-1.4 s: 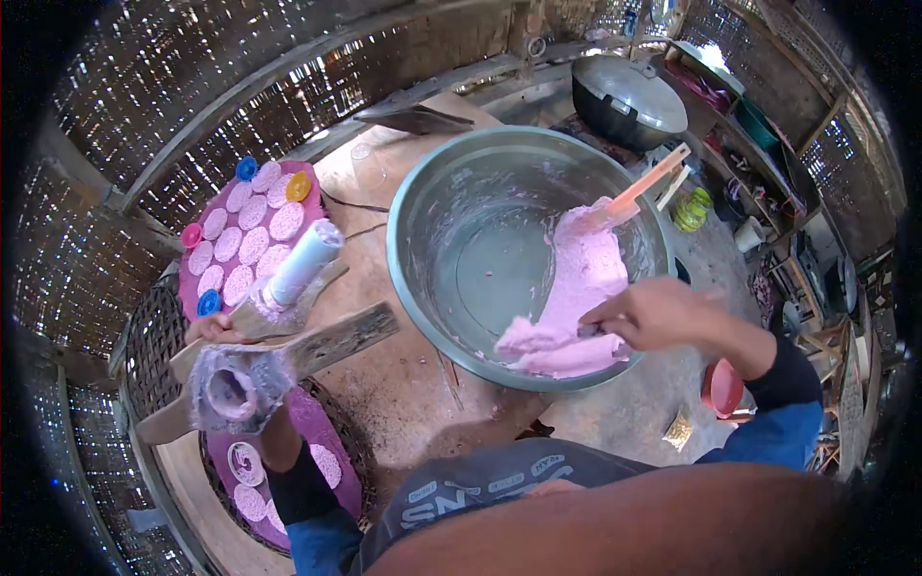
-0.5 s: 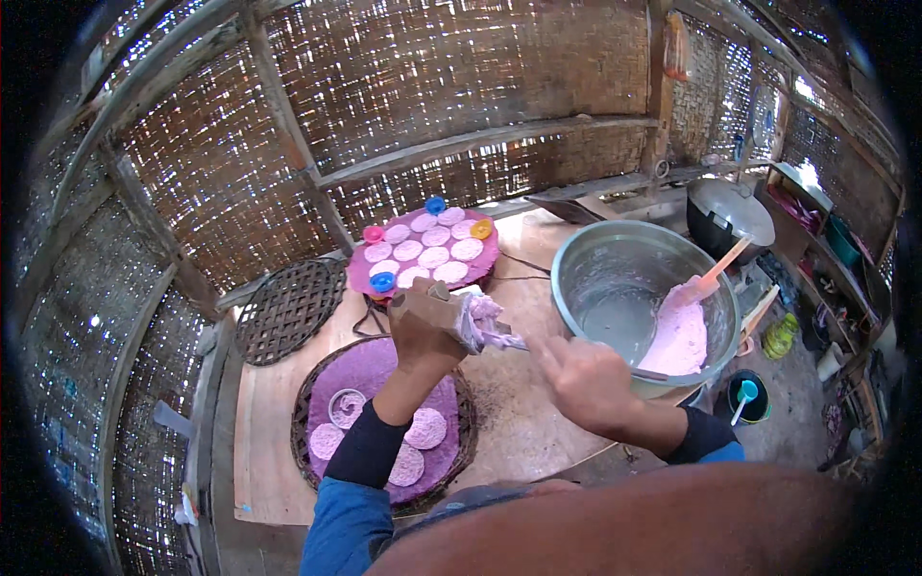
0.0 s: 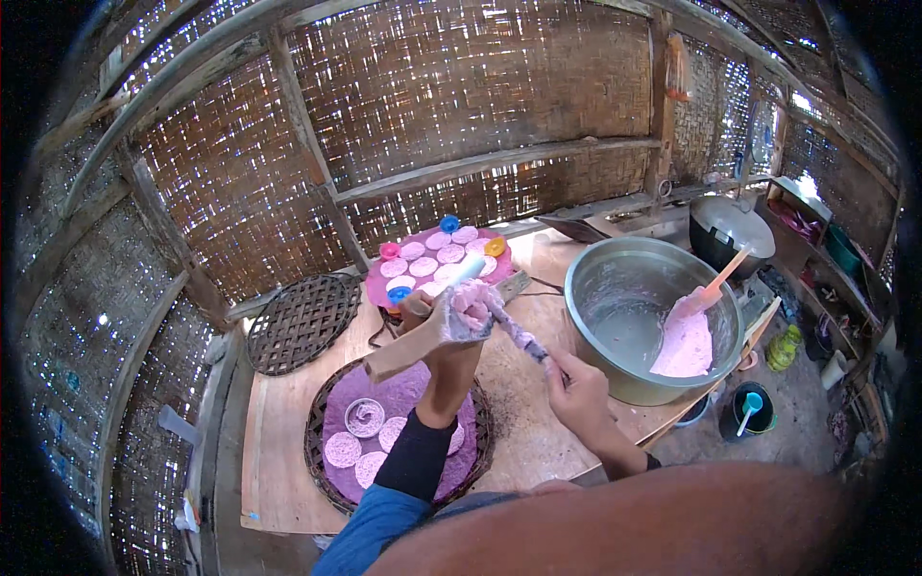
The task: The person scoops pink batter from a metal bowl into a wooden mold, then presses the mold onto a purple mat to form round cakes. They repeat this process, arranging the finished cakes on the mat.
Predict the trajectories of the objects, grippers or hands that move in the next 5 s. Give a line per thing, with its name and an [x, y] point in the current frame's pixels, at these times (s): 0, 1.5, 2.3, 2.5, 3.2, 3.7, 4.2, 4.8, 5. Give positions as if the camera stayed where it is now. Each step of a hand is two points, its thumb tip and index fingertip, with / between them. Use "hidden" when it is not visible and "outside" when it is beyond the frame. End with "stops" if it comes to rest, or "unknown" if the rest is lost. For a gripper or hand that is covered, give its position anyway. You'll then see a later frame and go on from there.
wooden press mold with brass barrel: [460, 317] [380, 419] [364, 392] [329, 375] [351, 392] [338, 410] [347, 406] [330, 399] [303, 406]
wooden plunger with white cylinder: [449, 282] [492, 388] [389, 364] [347, 347] [359, 369] [344, 388] [354, 384] [359, 378] [311, 372]
knife with wooden handle: [533, 348] [701, 355] [701, 355] hidden hidden hidden hidden hidden hidden
left hand: [483, 303]/[451, 292] [413, 427]/[403, 413] [381, 408]/[370, 379] [248, 344]/[272, 304] [273, 357]/[285, 357] [260, 376]/[275, 370] [269, 375]/[285, 363] [346, 406]/[335, 375] [330, 399]/[317, 389]
right hand: [551, 367]/[551, 352] [500, 402]/[482, 384] [406, 386]/[414, 405] [391, 350]/[399, 385] [385, 356]/[416, 391] [369, 377]/[402, 408] [377, 376]/[417, 400] [374, 375]/[400, 395] [374, 374]/[375, 379]

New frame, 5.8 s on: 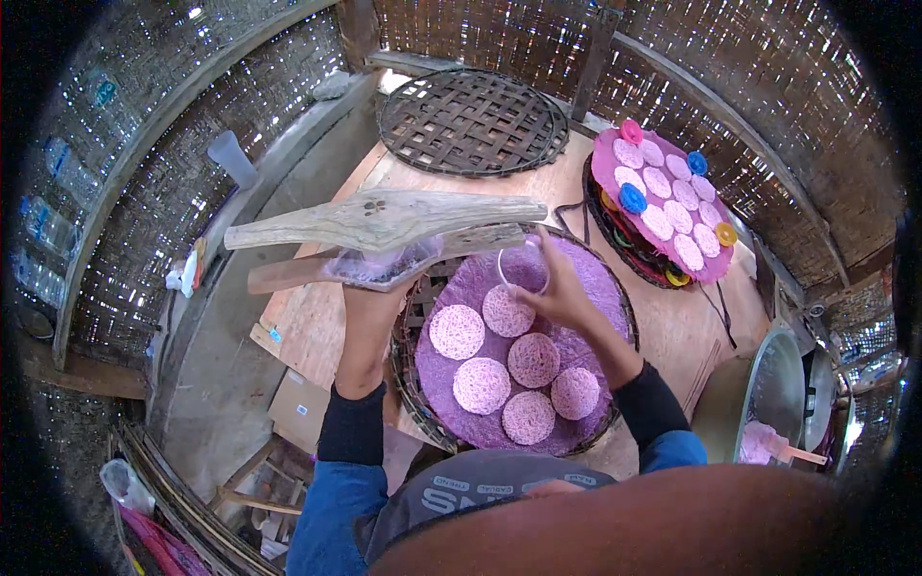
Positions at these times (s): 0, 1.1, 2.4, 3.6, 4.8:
wooden press mold with brass barrel: [377, 265] [533, 235] [504, 231] [505, 208] [381, 296]
wooden plunger with white cylinder: [385, 219] [567, 218] [527, 211] [543, 199] [399, 255]
small white ring mold: [524, 268] [516, 258] [516, 258] [516, 258] [562, 294]
left hand: [428, 267]/[402, 238] [451, 115]/[474, 137] [421, 130]/[426, 159] [539, 227]/[536, 193] [426, 270]/[397, 241]
right hand: [515, 295]/[542, 229] [586, 215]/[566, 261] [547, 220]/[570, 259] [578, 194]/[550, 242] [576, 272]/[612, 236]

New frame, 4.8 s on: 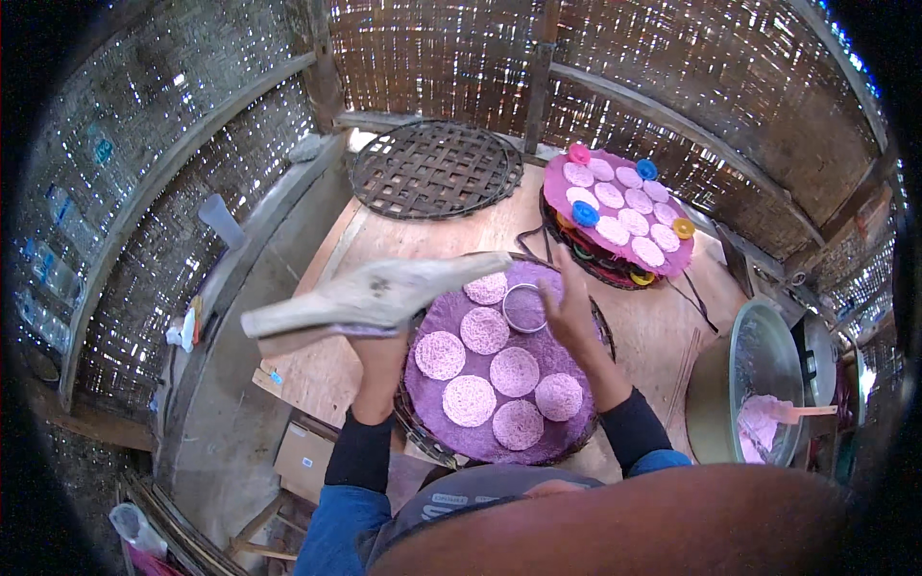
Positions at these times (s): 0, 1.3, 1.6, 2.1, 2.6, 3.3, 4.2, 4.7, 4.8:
wooden press mold with brass barrel: [367, 330] [525, 414] [566, 428] [602, 414] [552, 357] [565, 377] [554, 359] [546, 324] [598, 331]
wooden plunger with white cylinder: [379, 292] [731, 475] [748, 457] [737, 387] [624, 373] [637, 396] [626, 378] [627, 282] [663, 286]
knife with wooden handle: hidden [788, 472] [788, 472] [788, 472] [788, 472] [788, 472] [788, 472] [766, 455] [762, 451]
left hand: [404, 302]/[376, 280] [541, 427]/[549, 408] [585, 426]/[589, 413] [628, 419]/[626, 398] [574, 379]/[568, 331] [579, 406]/[579, 359] [580, 354]/[574, 329] [587, 276]/[568, 277] [636, 281]/[619, 286]
right hand: [537, 285]/[565, 248] [792, 439]/[808, 424] [800, 432]/[810, 427] [780, 391]/[793, 392] [638, 422]/[637, 416] [677, 427]/[689, 401] [683, 415]/[695, 387] [771, 458]/[773, 451] [764, 455]/[767, 447]

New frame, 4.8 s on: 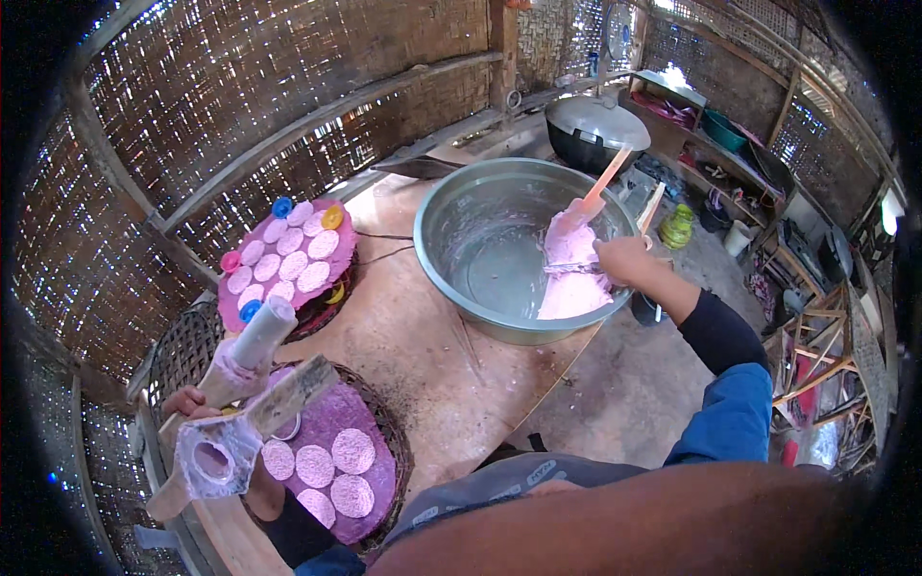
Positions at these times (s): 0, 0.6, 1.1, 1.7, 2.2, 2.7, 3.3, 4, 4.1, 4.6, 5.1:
wooden press mold with brass barrel: [220, 455] [265, 368] [279, 329] [330, 324] [377, 297] [359, 304] [357, 295] [319, 316] [268, 330] [262, 380] [293, 449]
wooden plunger with white cylinder: [241, 367] [299, 296] [313, 271] [333, 269] [400, 245] [311, 282] [339, 254] [328, 266] [337, 326] [415, 419] [352, 410]
knife with wooden handle: [596, 266] [579, 250] [573, 285] [570, 288] [481, 301] [436, 317] [435, 329] [508, 313] [595, 264] [625, 270] [625, 270]
left hand: [207, 403]/[206, 415] [262, 321]/[249, 316] [283, 295]/[268, 288] [320, 285]/[298, 278] [408, 286]/[385, 268] [369, 305]/[346, 299] [348, 278]/[341, 278] [326, 322]/[321, 305] [290, 326]/[280, 309] [296, 378]/[295, 338] [331, 454]/[307, 435]
right hand: [608, 263]/[604, 253] [590, 245]/[589, 243] [594, 279]/[585, 282] [596, 284]/[586, 284] [496, 300]/[475, 308] [432, 330]/[403, 308] [467, 340]/[460, 322] [537, 325]/[527, 312] [608, 270]/[608, 268] [437, 366]/[367, 431] [356, 440]/[335, 345]

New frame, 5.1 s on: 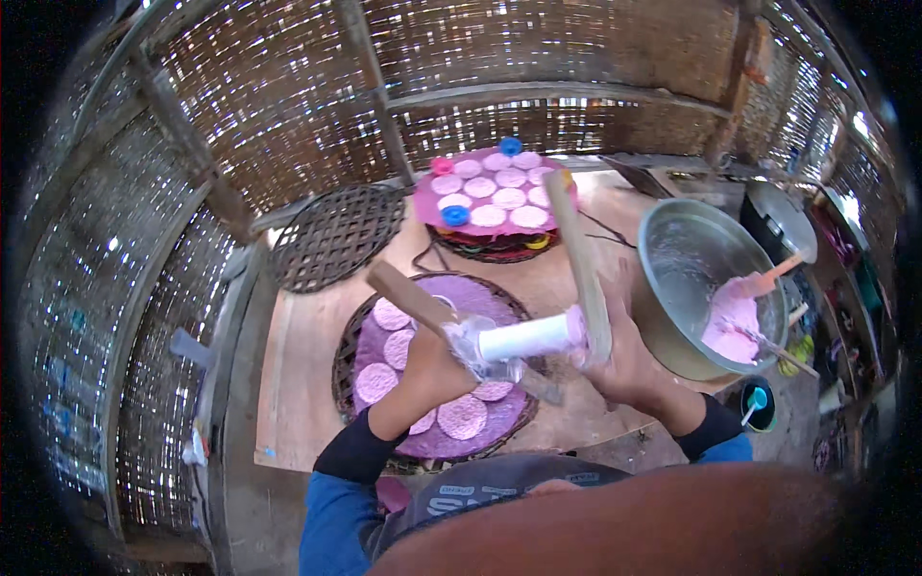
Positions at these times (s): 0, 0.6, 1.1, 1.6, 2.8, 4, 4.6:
wooden press mold with brass barrel: [468, 341] [452, 316] [420, 283] [421, 299] [421, 303] [356, 297] [301, 345]
wooden plunger with white cylinder: [579, 330] [489, 289] [444, 254] [439, 275] [434, 283] [373, 267] [299, 315]
left hand: [503, 363]/[492, 337] [472, 341]/[462, 310] [319, 221]/[359, 191] [343, 241]/[354, 243] [348, 247]/[359, 251] [398, 295]/[377, 265] [330, 334]/[311, 319]
right hand: [568, 356]/[594, 271] [510, 314]/[493, 326] [479, 248]/[478, 295] [465, 269]/[474, 312] [453, 278]/[488, 318] [471, 295]/[470, 293] [467, 319]/[464, 315]

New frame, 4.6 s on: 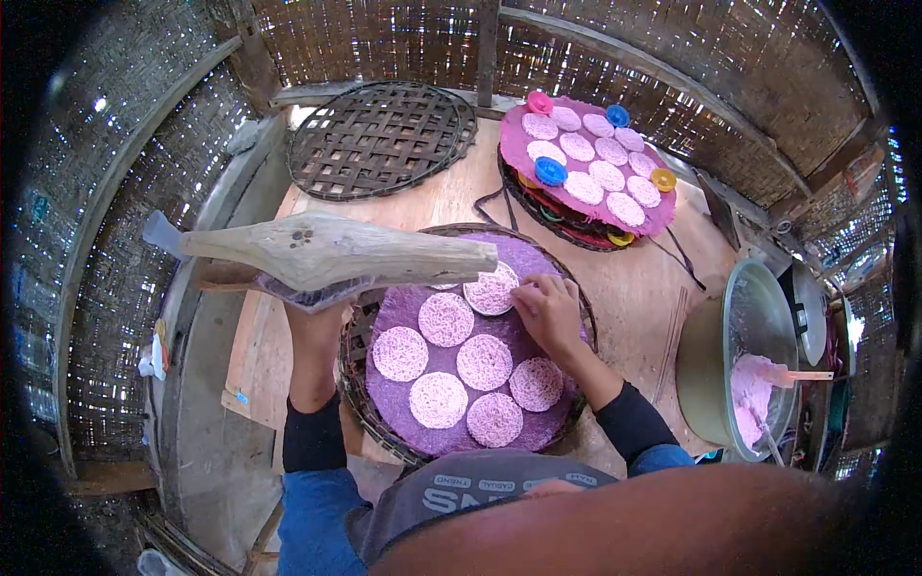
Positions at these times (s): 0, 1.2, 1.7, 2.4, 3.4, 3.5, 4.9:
wooden press mold with brass barrel: [311, 292] [314, 292] [318, 291] [316, 293] [315, 311] [330, 311] [534, 320]
wooden plunger with white cylinder: [317, 248] [319, 249] [323, 250] [320, 254] [320, 268] [334, 270] [553, 304]
small white ring mold: [490, 288] [490, 288] [490, 288] [490, 288] [546, 306] [541, 320] [529, 329]
left hand: [357, 287]/[331, 255] [366, 281]/[332, 245] [364, 283]/[328, 247] [363, 289]/[331, 255] [359, 310]/[327, 268] [372, 311]/[338, 268] [447, 217]/[454, 244]
right hand: [521, 300]/[519, 294] [534, 293]/[524, 279] [530, 306]/[520, 297] [520, 292]/[520, 281] [543, 333]/[554, 259] [542, 346]/[555, 275] [574, 307]/[593, 352]

